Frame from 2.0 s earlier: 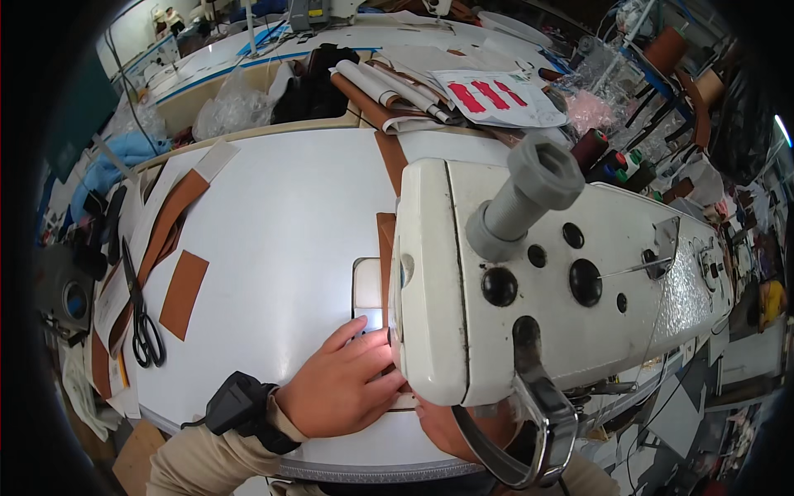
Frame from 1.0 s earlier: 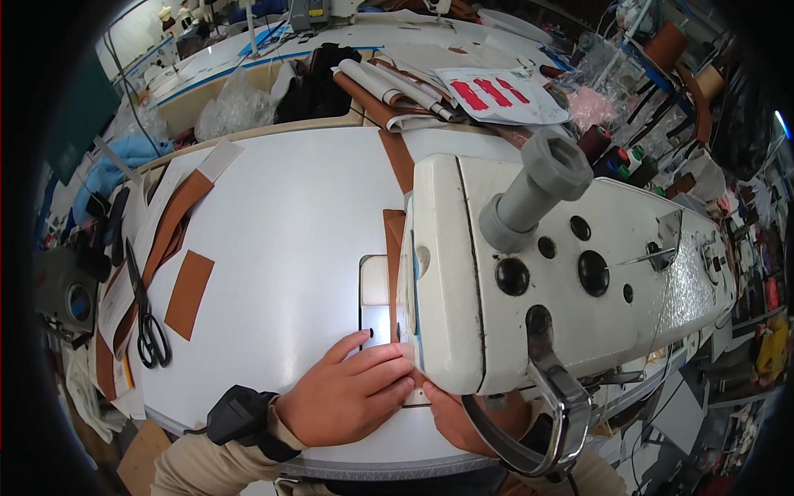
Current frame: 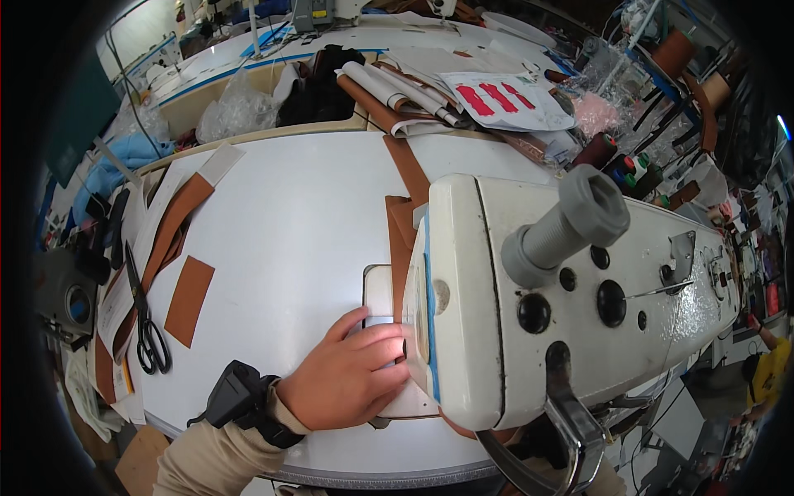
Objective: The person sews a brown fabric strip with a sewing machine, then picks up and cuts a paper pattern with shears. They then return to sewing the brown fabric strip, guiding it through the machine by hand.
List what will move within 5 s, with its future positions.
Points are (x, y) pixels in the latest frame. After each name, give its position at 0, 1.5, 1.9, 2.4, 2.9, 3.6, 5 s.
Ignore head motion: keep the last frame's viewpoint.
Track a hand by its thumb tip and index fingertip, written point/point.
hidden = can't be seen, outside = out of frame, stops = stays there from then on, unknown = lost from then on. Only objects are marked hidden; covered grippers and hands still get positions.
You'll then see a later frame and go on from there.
sewn brown fabric strip: (399, 248) (405, 229) (400, 214) stops
small brown fabric rectangle: (190, 301) (190, 301) (198, 296) (384, 430) (391, 422) (410, 422) (412, 417)
left hand: (398, 389)/(392, 382) (400, 351)/(415, 334) (236, 321)/(222, 307) (367, 442)/(373, 431) (362, 416)/(360, 405) (409, 397)/(406, 367) (400, 386)/(396, 375)
right hand: (450, 390)/(445, 363) (453, 361)/(471, 324) (439, 385)/(447, 381) (409, 455)/(414, 439) (418, 436)/(423, 427) (410, 472)/(396, 442) (416, 458)/(410, 430)

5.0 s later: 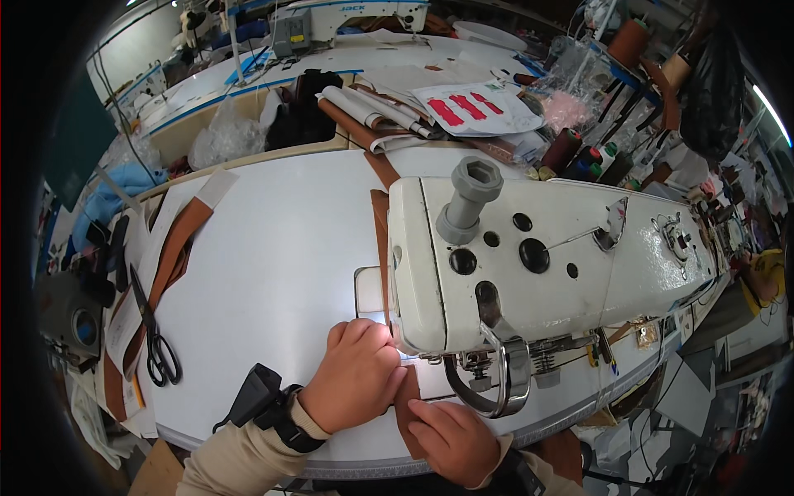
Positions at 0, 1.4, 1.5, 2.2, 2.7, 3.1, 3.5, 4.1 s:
small brown fabric rectangle: (408, 403) (412, 401) (413, 401) (413, 402) (415, 401) (413, 386) stops
left hand: (396, 378)/(392, 367) (388, 383)/(402, 366) (387, 383)/(402, 366) (387, 383)/(402, 367) (384, 383)/(402, 369) (382, 379)/(400, 371) (383, 376)/(398, 368) (389, 433)/(413, 414)
right hand: (417, 446)/(409, 418) (416, 397)/(408, 365) (415, 395)/(407, 365) (413, 397)/(411, 372) (415, 409)/(413, 373) (441, 382)/(444, 353) (453, 368)/(449, 345) (417, 442)/(421, 428)

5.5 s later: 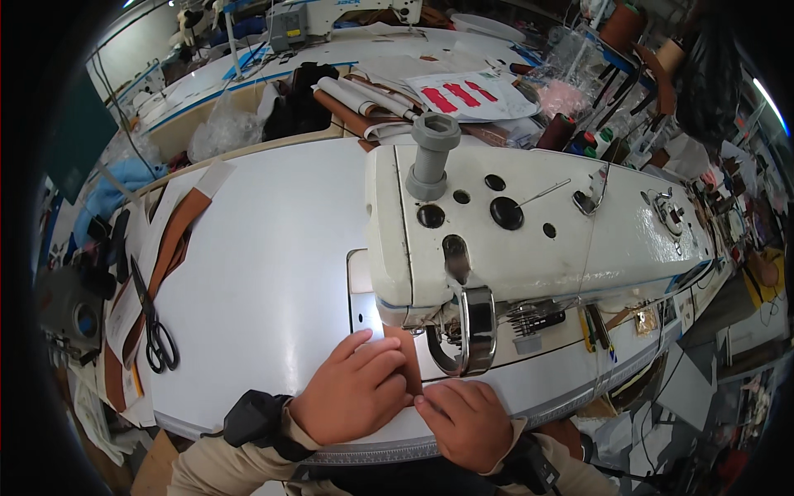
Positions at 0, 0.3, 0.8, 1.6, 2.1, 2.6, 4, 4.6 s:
small brown fabric rectangle: (404, 355) (406, 357) (407, 363) (396, 365) (401, 363) (385, 310) (375, 264) (374, 254)
left hand: (394, 402)/(395, 388) (390, 391)/(393, 368) (395, 394)/(400, 366) (392, 376)/(394, 355) (386, 390)/(399, 374) (380, 379)/(397, 364) (371, 341)/(377, 341) (369, 332)/(379, 330)
right hand: (430, 417)/(421, 399) (428, 421)/(419, 402) (426, 415)/(416, 401) (423, 390)/(417, 373) (425, 387)/(417, 371) (436, 365)/(422, 345) (433, 356)/(430, 331) (440, 349)/(441, 324)

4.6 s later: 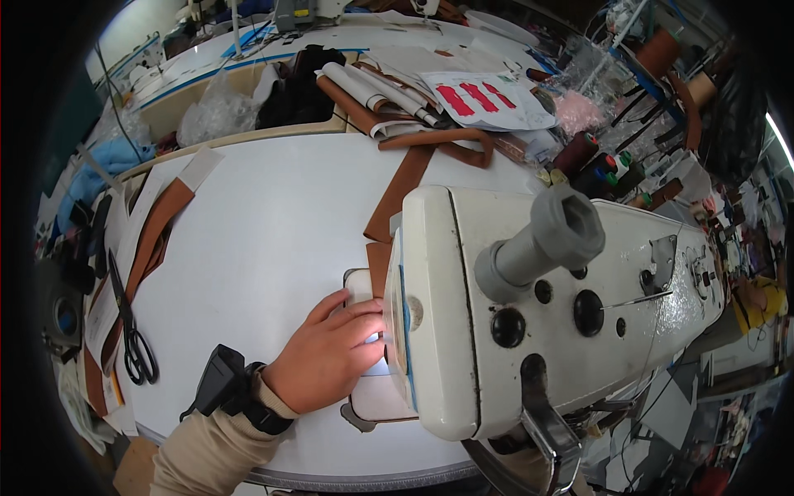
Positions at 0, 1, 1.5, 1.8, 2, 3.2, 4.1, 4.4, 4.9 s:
sewn brown fabric strip: (407, 174) (407, 174) (407, 174) (417, 169) (403, 155) (364, 478) (362, 477) (359, 480) (342, 486)
small brown fabric rectangle: (377, 279) (375, 406) stops
left hand: (363, 355)/(375, 355) (160, 266)/(161, 265) (258, 227)/(251, 223) (402, 202)/(385, 193) (390, 181)/(396, 180) outside outside outside outside
right hand: (438, 374)/(440, 348) (434, 417)/(439, 407) (436, 422)/(439, 413) (432, 428)/(436, 418) (429, 429)/(432, 419) (370, 479)/(350, 438) (363, 476)/(348, 444) (363, 476)/(348, 444) outside/(337, 474)

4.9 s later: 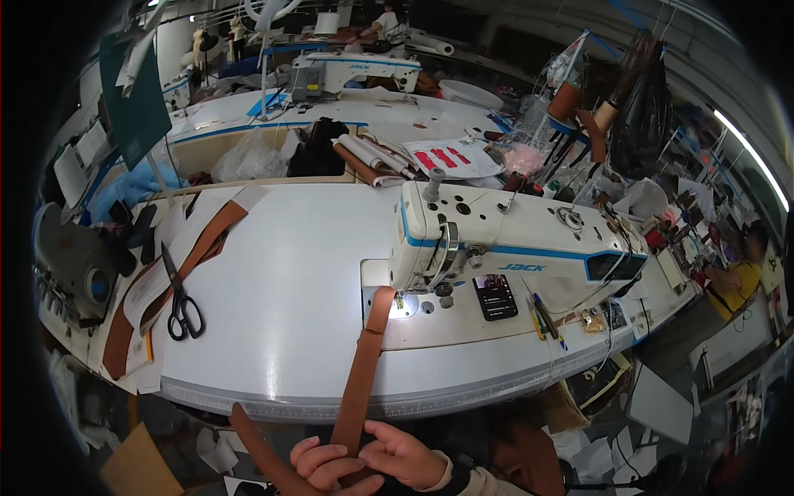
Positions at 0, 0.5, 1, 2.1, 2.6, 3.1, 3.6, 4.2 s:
sewn brown fabric strip: (355, 399) (379, 418) (365, 423) (369, 203) stops
black-handled shears: (179, 296) (179, 296) (179, 296) (179, 296) (179, 296) (179, 296) (180, 290) (219, 247)
white paper pattern strip: (153, 284) (153, 284) (153, 284) (153, 284) (153, 284) (161, 279) (159, 277) (124, 225)
long brown fabric band with pale backing: (249, 197) (249, 197) (249, 197) (249, 197) (249, 197) (249, 197) (249, 197) (169, 253)
left hand: (370, 476)/(384, 479) (365, 490)/(375, 485) outside/(348, 490) (176, 338)/(171, 331) (153, 299)/(136, 288) (140, 305)/(143, 312) (146, 299)/(146, 307) (102, 225)/(110, 227)
right hand: (360, 452)/(346, 423) (404, 348)/(416, 318) (408, 344)/(410, 324) (401, 378)/(399, 366) (400, 380)/(398, 368) (219, 377)/(205, 342) (193, 334)/(201, 305) (227, 281)/(234, 258)

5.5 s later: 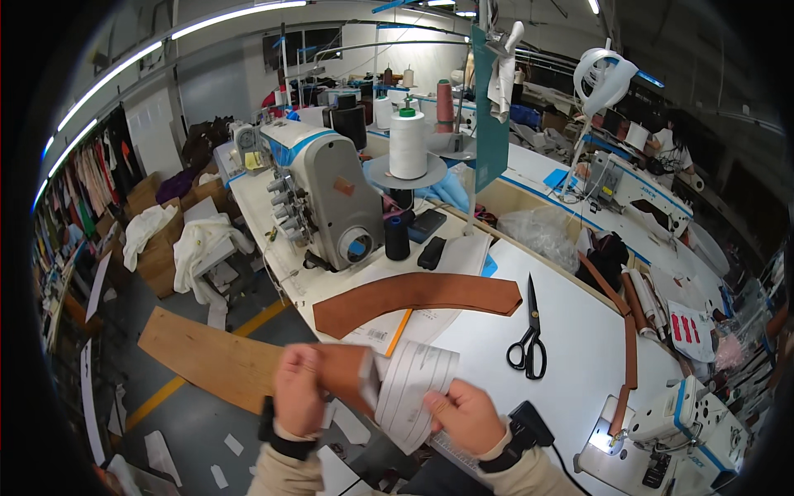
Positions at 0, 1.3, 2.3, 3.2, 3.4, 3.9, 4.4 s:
white paper pattern strip: (416, 391) (432, 265) stops
long brown fabric band with pale backing: (345, 374) (412, 431) (471, 493) (471, 426) (479, 427) (541, 479) outside
left hand: (307, 353)/(314, 356) (260, 428)/(253, 429) (478, 474)/(512, 468) (414, 167)/(422, 168) (535, 341)/(541, 325) outside outside
right hand: (425, 393)/(419, 394) (480, 438)/(477, 418) outside outside outside outside outside

